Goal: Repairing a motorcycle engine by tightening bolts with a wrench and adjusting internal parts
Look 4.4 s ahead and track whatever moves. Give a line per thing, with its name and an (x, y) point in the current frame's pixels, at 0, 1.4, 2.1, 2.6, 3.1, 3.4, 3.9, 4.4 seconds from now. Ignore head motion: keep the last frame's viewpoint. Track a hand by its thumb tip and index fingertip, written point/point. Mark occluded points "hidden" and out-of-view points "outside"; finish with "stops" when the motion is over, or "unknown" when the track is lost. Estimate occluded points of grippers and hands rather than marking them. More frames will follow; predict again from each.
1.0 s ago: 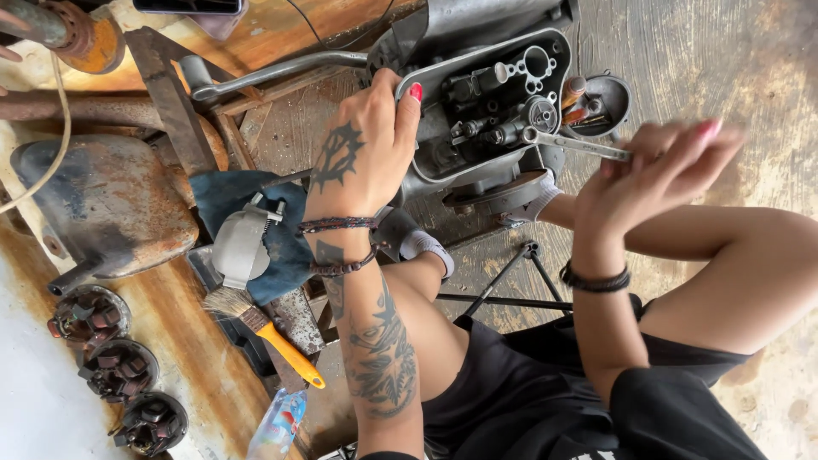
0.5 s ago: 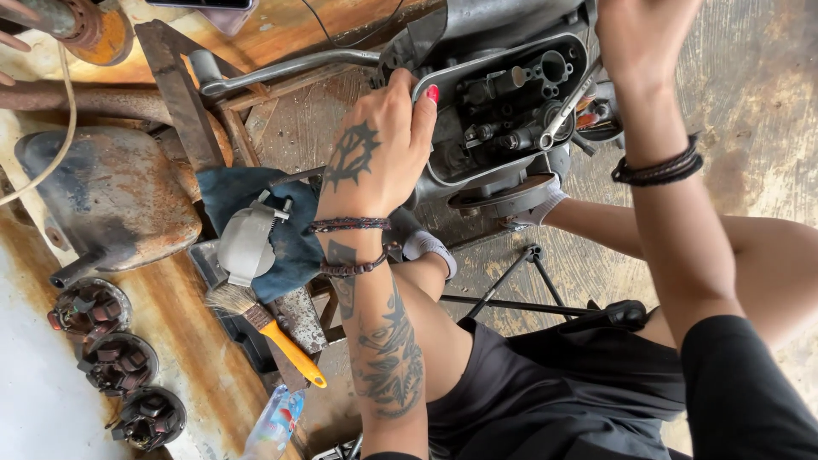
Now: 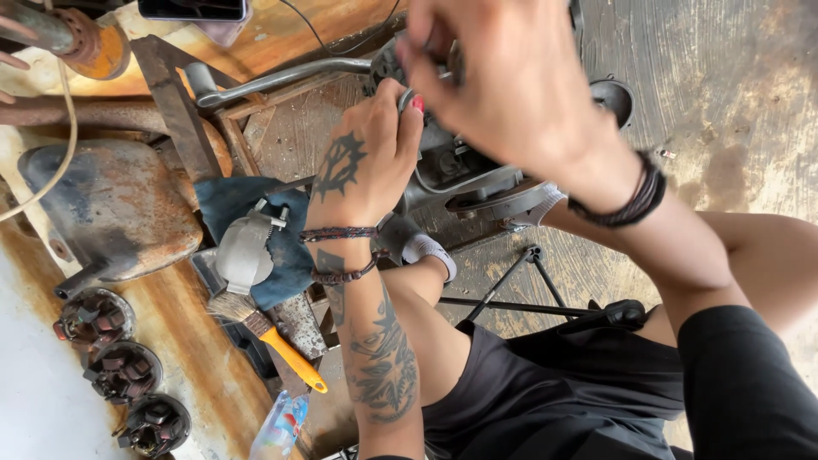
silver metal wrench: hidden (524, 101) (571, 177) (572, 101) (564, 126) (557, 151) (585, 161) (573, 109)
right hand: (422, 68)/(423, 73) (441, 17)/(432, 20) (678, 257)/(651, 268) outside/(689, 19) unknown

